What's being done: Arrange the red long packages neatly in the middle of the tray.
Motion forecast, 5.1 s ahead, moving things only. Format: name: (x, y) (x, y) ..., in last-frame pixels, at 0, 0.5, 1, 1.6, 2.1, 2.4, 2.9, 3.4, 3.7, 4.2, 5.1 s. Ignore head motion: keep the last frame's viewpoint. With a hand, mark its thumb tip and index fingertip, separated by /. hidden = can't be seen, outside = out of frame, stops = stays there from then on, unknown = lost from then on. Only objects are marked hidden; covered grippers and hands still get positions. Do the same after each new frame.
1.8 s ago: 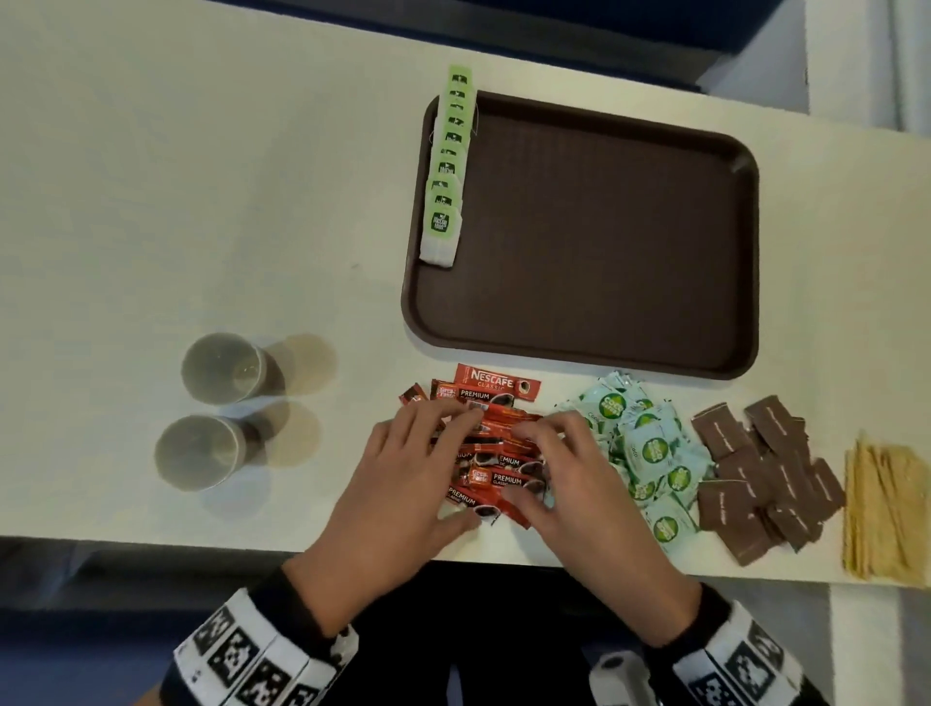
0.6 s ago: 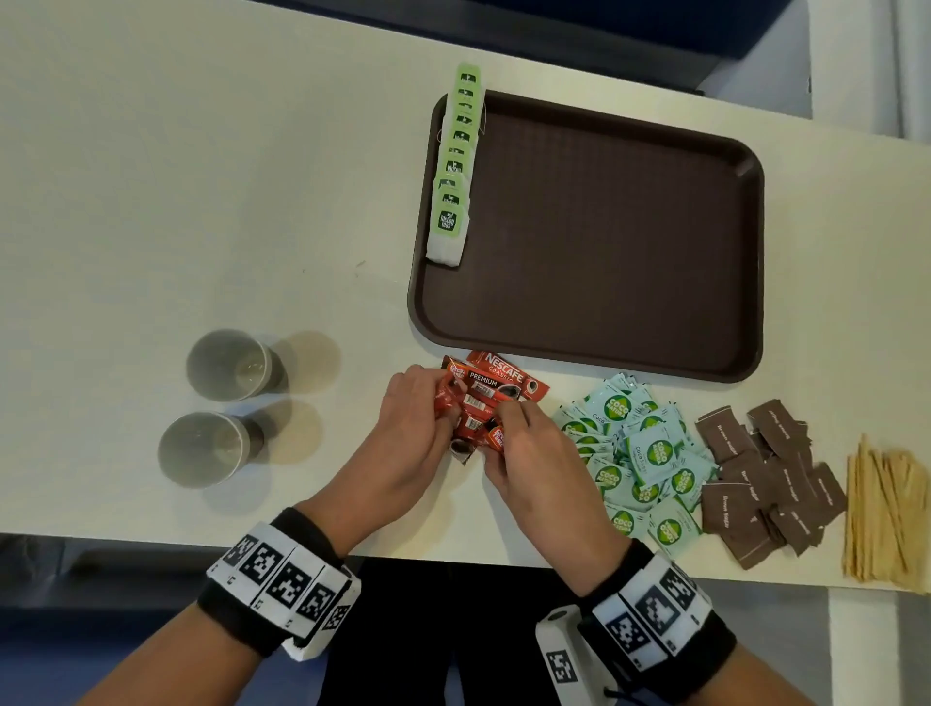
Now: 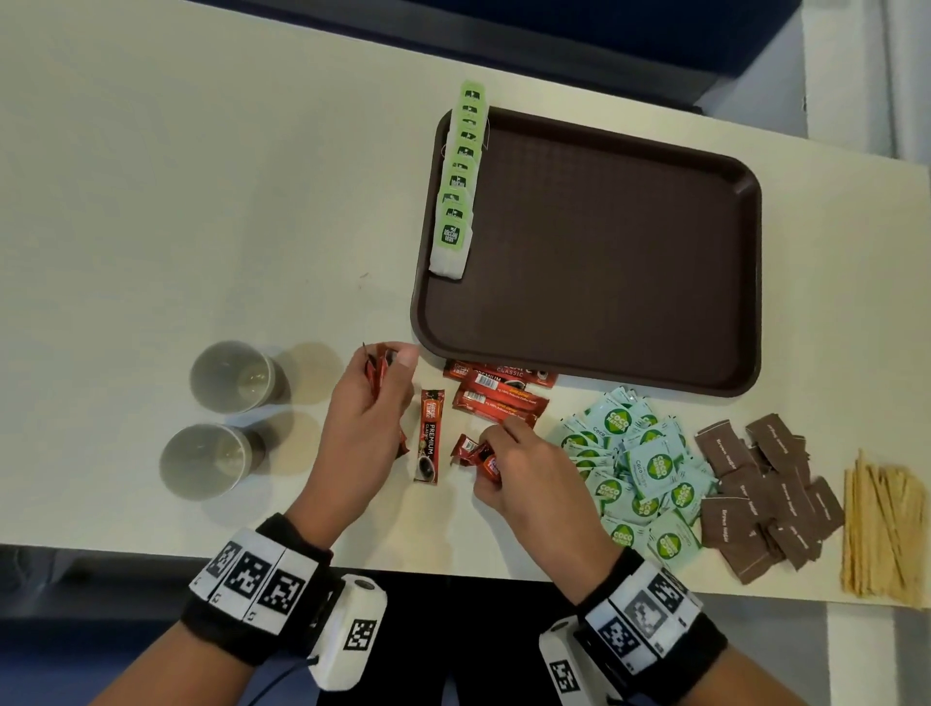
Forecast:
bunch of red coffee sticks: (381, 390) (483, 368) (497, 300) (505, 253) (490, 223) (470, 215) (457, 226) (433, 201) (434, 188) (429, 188) (452, 189)
red Premium coffee stick: hidden hidden hidden (543, 269) (574, 203) (546, 200) (526, 200) (535, 148) (524, 136) (523, 133) (525, 125)
left hand: (403, 350)/(416, 367) (485, 308)/(507, 339) (526, 274)/(533, 287) (523, 214)/(516, 212) (528, 175)/(521, 218) (508, 180)/(501, 222) (491, 188)/(495, 229) (460, 158)/(466, 167) (466, 151)/(469, 157) (461, 152)/(462, 155) (480, 130)/(479, 166)
right hand: (478, 474)/(483, 447) (481, 356)/(487, 361) (496, 320)/(528, 295) (541, 287)/(543, 284) (550, 238)/(572, 226) (565, 221)/(572, 207) (538, 220)/(539, 180) (537, 167)/(541, 137) (534, 150)/(535, 133) (534, 145)/(537, 127) (503, 146)/(516, 146)

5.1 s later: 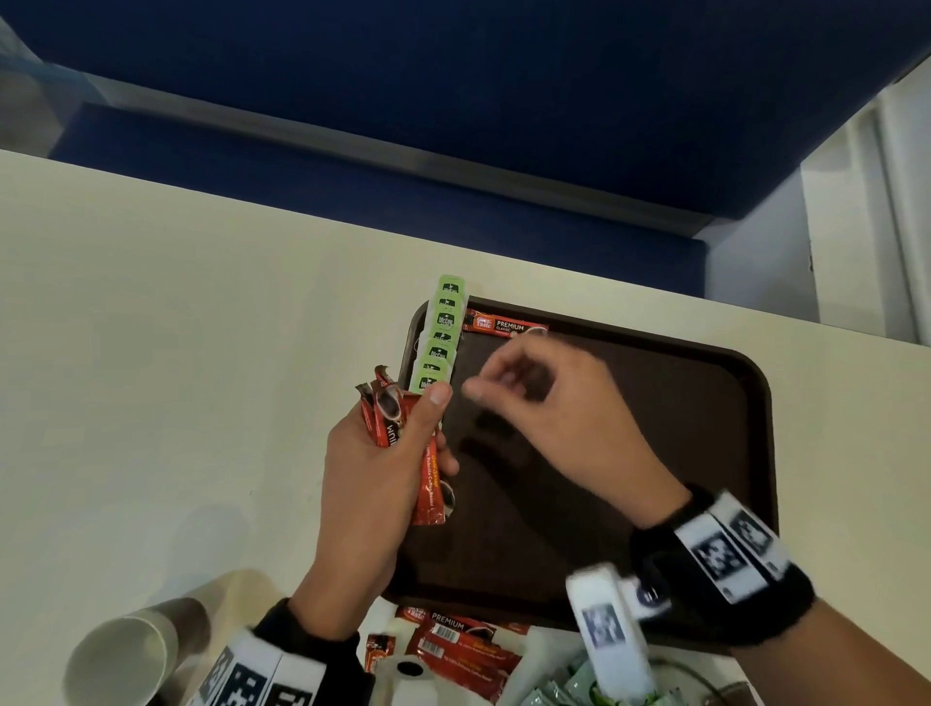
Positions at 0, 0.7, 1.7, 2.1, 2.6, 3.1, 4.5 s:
bunch of red coffee sticks: (404, 441) (448, 415) (414, 398) (414, 408) (406, 407) (412, 407) (443, 397)
red Premium coffee stick: hidden (529, 395) (499, 353) (512, 358) (498, 349) stops
left hand: (436, 384)/(441, 401) (482, 363)/(496, 396) (445, 355)/(454, 357) (448, 367)/(450, 364) (440, 364)/(446, 367) (445, 361)/(450, 369) (488, 370)/(492, 383)
right hand: (467, 389)/(484, 382) (545, 418)/(543, 407) (513, 374)/(509, 359) (517, 361)/(516, 343) (502, 358)/(503, 341) (508, 348)/(510, 331) (530, 420)/(537, 379)

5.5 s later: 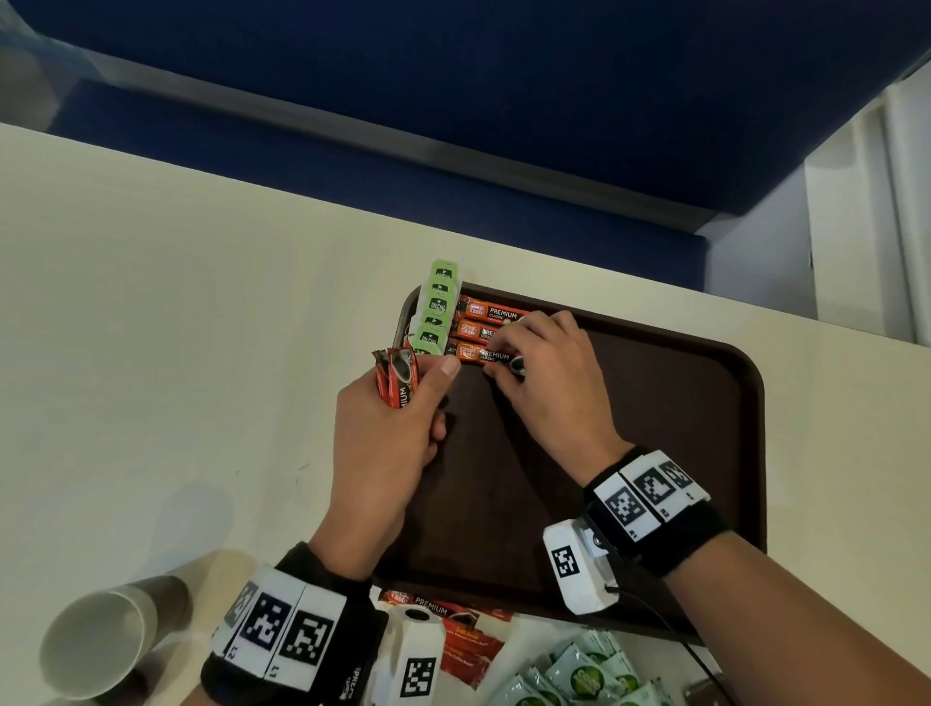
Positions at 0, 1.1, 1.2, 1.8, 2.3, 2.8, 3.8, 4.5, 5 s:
bunch of red coffee sticks: (397, 386) (417, 383) (401, 380) (416, 394) (396, 407) (380, 410) stops
red Premium coffee stick: hidden (489, 380) (511, 374) (506, 406) (504, 393) (483, 372) stops
left hand: (441, 354)/(446, 358) (464, 357)/(465, 368) (444, 347)/(456, 357) (469, 368)/(468, 389) (447, 383)/(448, 388) (427, 382)/(435, 395) (430, 374)/(436, 394) (430, 373)/(434, 391) (426, 375)/(434, 399)
right hand: (491, 367)/(496, 342) (505, 410)/(505, 397) (521, 405)/(527, 392) (520, 446)/(517, 426) (505, 409)/(509, 397) (496, 389)/(497, 373) (526, 365)/(517, 345) (509, 378)/(506, 354) (506, 375)/(505, 348)

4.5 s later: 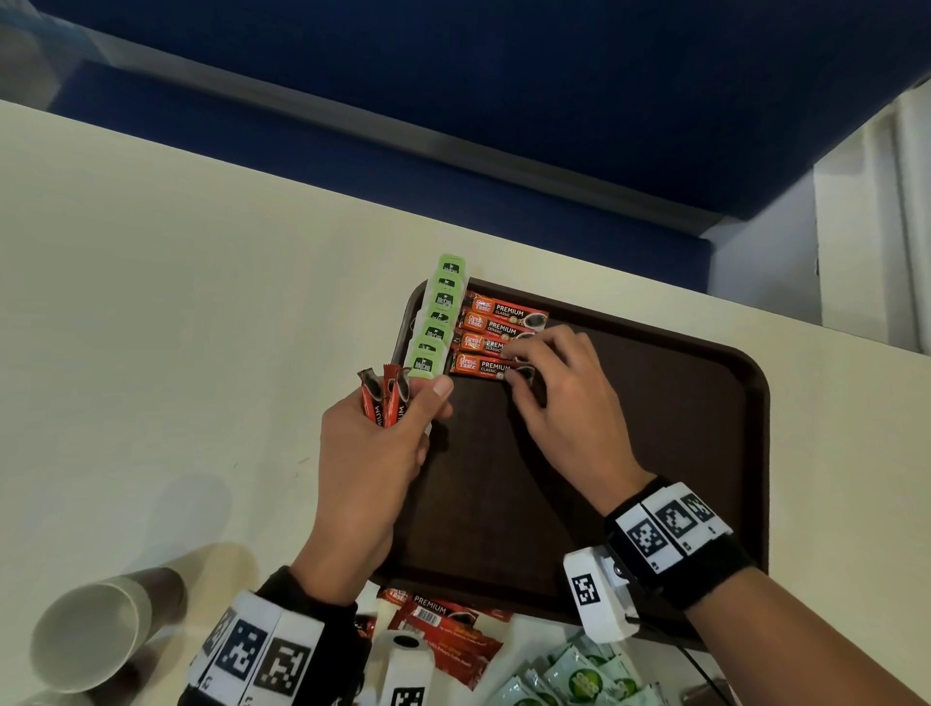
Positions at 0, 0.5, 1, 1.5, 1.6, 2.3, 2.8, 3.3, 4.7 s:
bunch of red coffee sticks: (386, 402) (384, 403) (382, 407) (410, 418) (408, 420) (423, 414) (452, 436) (388, 421) (409, 429)
red Premium coffee stick: hidden hidden hidden hidden hidden (447, 387) (496, 445) (488, 431) (482, 397)
red Nescafe coffee stick: hidden hidden hidden hidden hidden (428, 414) (464, 433) (399, 419) (422, 423)
red Premium coffee stick: hidden hidden hidden hidden hidden (400, 409) (437, 434) (378, 424) (396, 434)
left hand: (437, 369)/(440, 387) (433, 371)/(440, 395) (431, 377)/(436, 400) (428, 391)/(446, 384) (426, 390)/(444, 383) (460, 397)/(458, 373) (489, 435)/(498, 428) (418, 403)/(431, 401) (432, 433)/(447, 406)
right hand: (514, 376)/(512, 352) (512, 373)/(511, 346) (521, 360)/(520, 332) (516, 381)/(512, 362) (508, 386)/(507, 368) (476, 426)/(476, 406) (517, 408)/(506, 376) (513, 426)/(517, 412) (505, 399)/(500, 380)

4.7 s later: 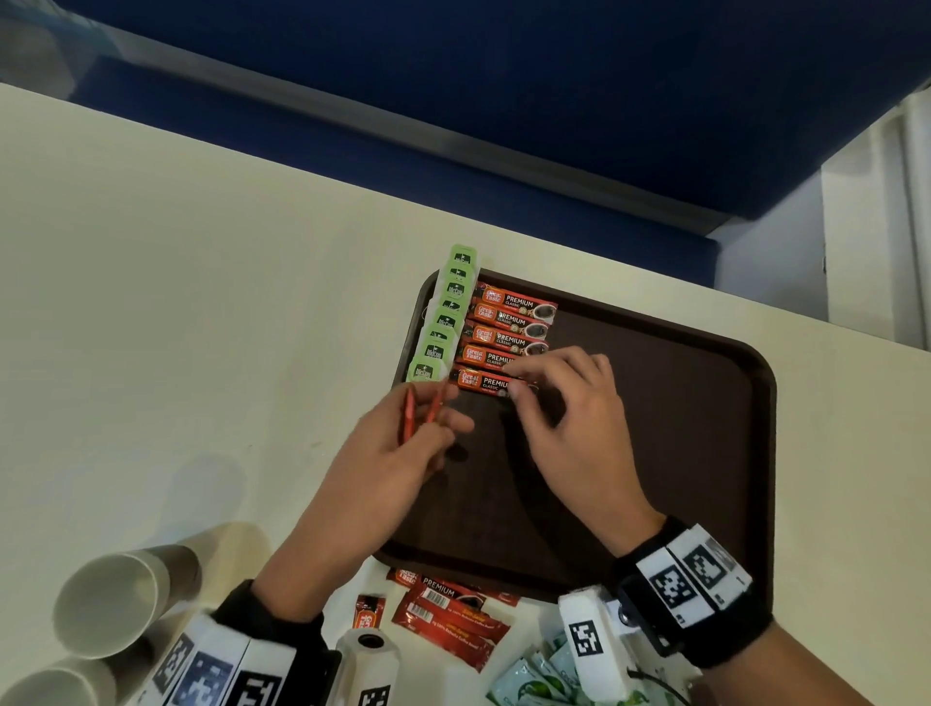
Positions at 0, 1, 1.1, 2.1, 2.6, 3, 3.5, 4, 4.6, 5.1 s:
red Nescafe coffee stick: (435, 406) (538, 405) (532, 406) (488, 413) stops
red Premium coffee stick: (409, 416) (436, 437) (424, 434) (377, 435) (371, 435) (403, 448) (469, 496) (489, 449) (492, 438) (484, 434)
left hand: (444, 416)/(459, 390) (492, 427)/(486, 443) (482, 422)/(481, 427) (432, 410)/(435, 431) (426, 413)/(430, 431) (459, 435)/(459, 449) (517, 516)/(512, 527) (465, 433)/(461, 428) (391, 401)/(403, 400) (387, 417)/(395, 412)
right hand: (515, 386)/(510, 367) (545, 415)/(533, 402) (539, 417)/(525, 404) (497, 431)/(501, 407) (491, 417)/(493, 400) (496, 421)/(485, 394) (505, 476)/(513, 472) (530, 457)/(538, 443) (493, 457)/(503, 426) (485, 451)/(496, 421)

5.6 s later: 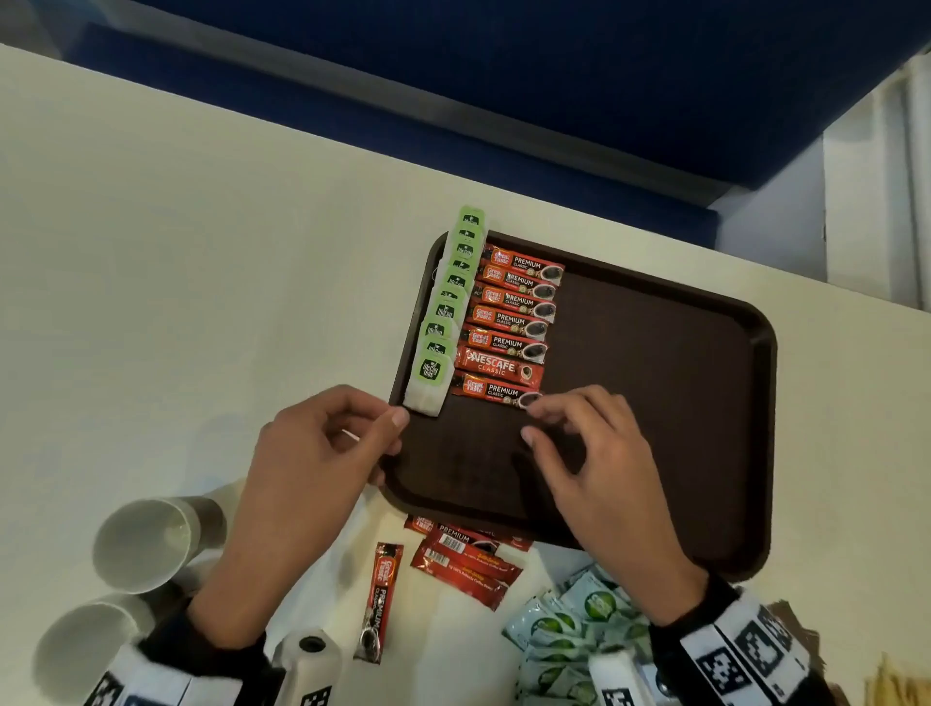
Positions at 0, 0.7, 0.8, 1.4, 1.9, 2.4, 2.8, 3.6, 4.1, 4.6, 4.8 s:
red Premium coffee stick: (380, 601) (373, 620) (373, 620) (363, 612) (361, 605) (344, 567) (468, 481) (458, 344) (455, 381) (515, 387) (543, 378)
small bunch of red coffee sticks: (467, 559) (454, 557) (452, 556) (439, 563) (412, 594) (427, 551) (512, 463) (431, 356) (423, 396) (462, 396) (475, 392)
red Premium coffee stick: hidden hidden hidden hidden hidden hidden (543, 409) (506, 425) (533, 395) (536, 428) (541, 444)
left hand: (398, 408)/(396, 419) (404, 595)/(366, 584) (401, 596)/(370, 579) (387, 595)/(365, 578) (374, 610)/(358, 603) (364, 538)/(391, 539) (494, 390)/(515, 392) (457, 334)/(462, 338) (459, 363)/(482, 350) (498, 380)/(499, 434) (518, 375)/(539, 422)
right hand: (533, 435)/(533, 416) (469, 616)/(485, 564) (467, 615)/(482, 562) (447, 629)/(477, 553) (443, 633)/(440, 584) (422, 570)/(425, 561) (499, 440)/(487, 452) (552, 405)/(534, 396) (573, 445)/(572, 421) (551, 485)/(555, 456) (595, 436)/(594, 410)

